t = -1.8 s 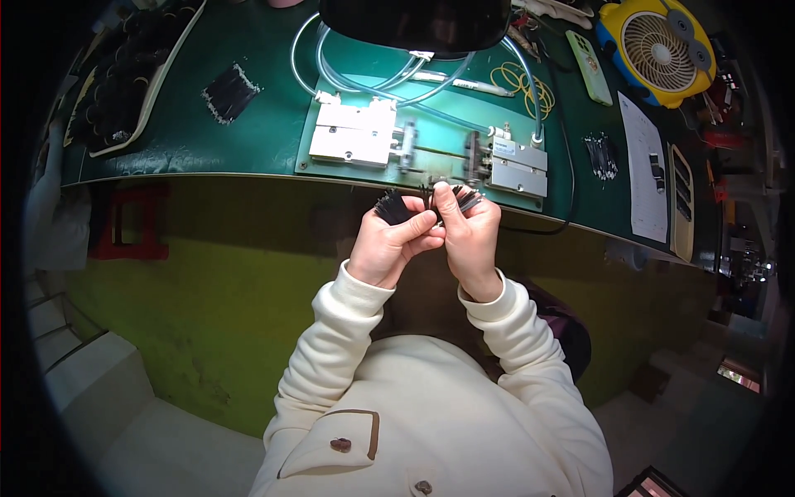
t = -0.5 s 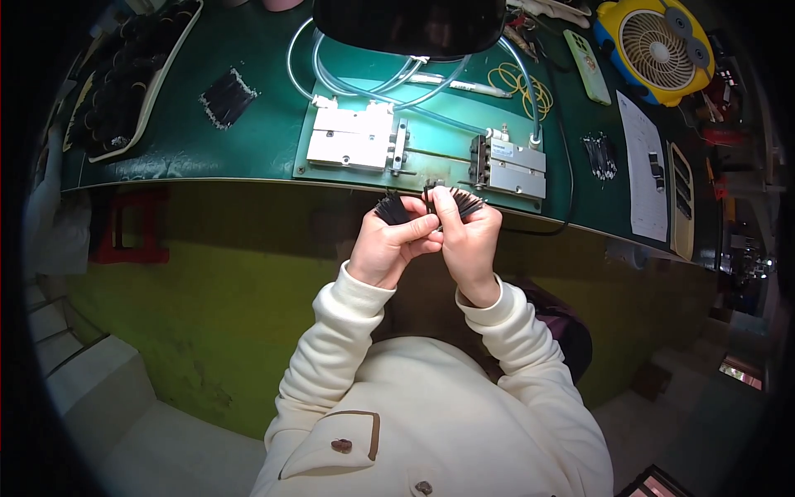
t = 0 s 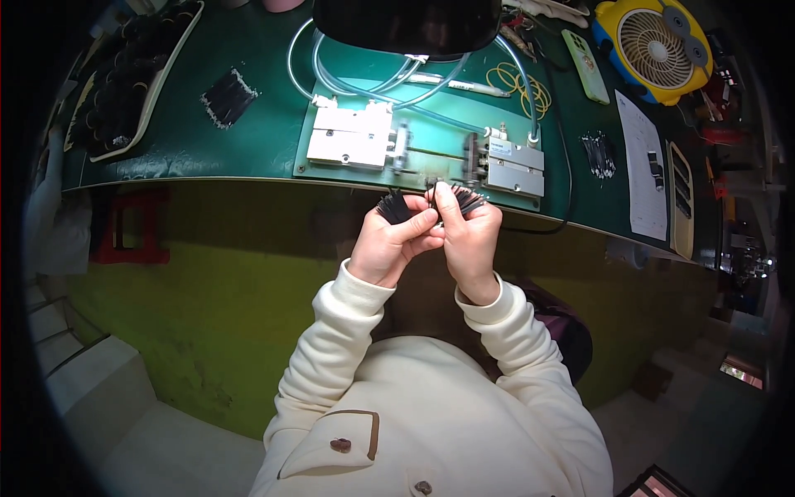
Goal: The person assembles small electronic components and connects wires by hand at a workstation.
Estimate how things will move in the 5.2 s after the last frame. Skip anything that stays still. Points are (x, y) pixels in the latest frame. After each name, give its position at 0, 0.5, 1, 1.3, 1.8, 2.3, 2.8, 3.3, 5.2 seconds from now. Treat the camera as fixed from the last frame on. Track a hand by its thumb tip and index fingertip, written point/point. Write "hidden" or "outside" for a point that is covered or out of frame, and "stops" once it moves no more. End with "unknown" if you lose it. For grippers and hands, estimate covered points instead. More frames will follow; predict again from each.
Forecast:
bundle of short black wires: (394, 209) (394, 214) (392, 226) (392, 228) (393, 214) (396, 213) (400, 212) (406, 247) (391, 219)
bundle of short black wires: (467, 201) (463, 205) (460, 210) (462, 213) (465, 201) (466, 205) (470, 200) (468, 236) (464, 208)
left hand: (428, 215)/(429, 210) (425, 220)/(429, 213) (426, 227)/(428, 224) (425, 228)/(428, 226) (426, 216)/(428, 213) unknown
right hand: (442, 187)/(430, 202) (436, 192)/(423, 200) (433, 199)/(421, 210) (432, 200)/(420, 211) (440, 187)/(427, 198) (438, 192)/(426, 204) (440, 188)/(426, 200) (444, 228)/(432, 234) (437, 190)/(424, 202)

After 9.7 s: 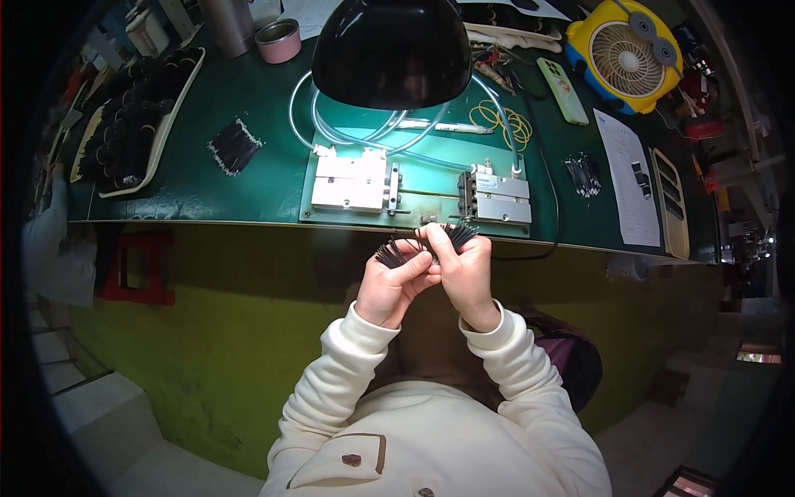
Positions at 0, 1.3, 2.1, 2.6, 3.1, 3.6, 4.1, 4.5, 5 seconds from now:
bundle of short black wires: (391, 256) (395, 253) (393, 252) (394, 250) (395, 251) (396, 253) (389, 268) (395, 315) (398, 336)
bundle of short black wires: (458, 235) (462, 229) (462, 231) (460, 231) (459, 232) (462, 231) (489, 236) (560, 159) (585, 172)
left hand: (422, 255)/(425, 250) (429, 251)/(429, 249) (429, 255)/(424, 251) (429, 253)/(424, 250) (428, 255)/(424, 250) (432, 257)/(428, 252) (403, 262)/(420, 266) (405, 311)/(415, 321) (413, 350)/(419, 331)

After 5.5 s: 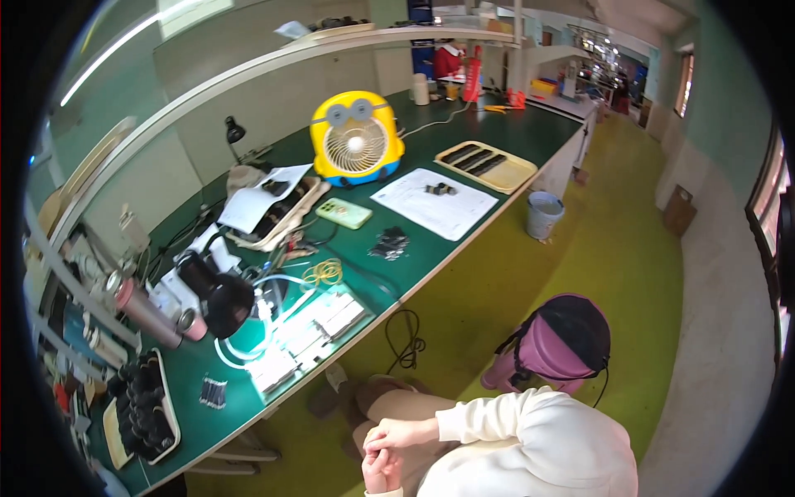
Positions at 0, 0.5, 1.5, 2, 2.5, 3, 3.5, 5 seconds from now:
bundle of short black wires: hidden hidden (392, 422) (371, 398) (334, 386) (328, 372) stops
left hand: (385, 454)/(383, 443) (374, 451)/(373, 443) (400, 426)/(403, 417) (382, 410)/(384, 402) (348, 389)/(345, 380) (339, 374)/(337, 368) stops
right hand: (372, 448)/(374, 454) (362, 450)/(363, 453) (414, 437)/(375, 417) (367, 407)/(365, 411) (336, 377)/(335, 381) (325, 358)/(326, 365) stops

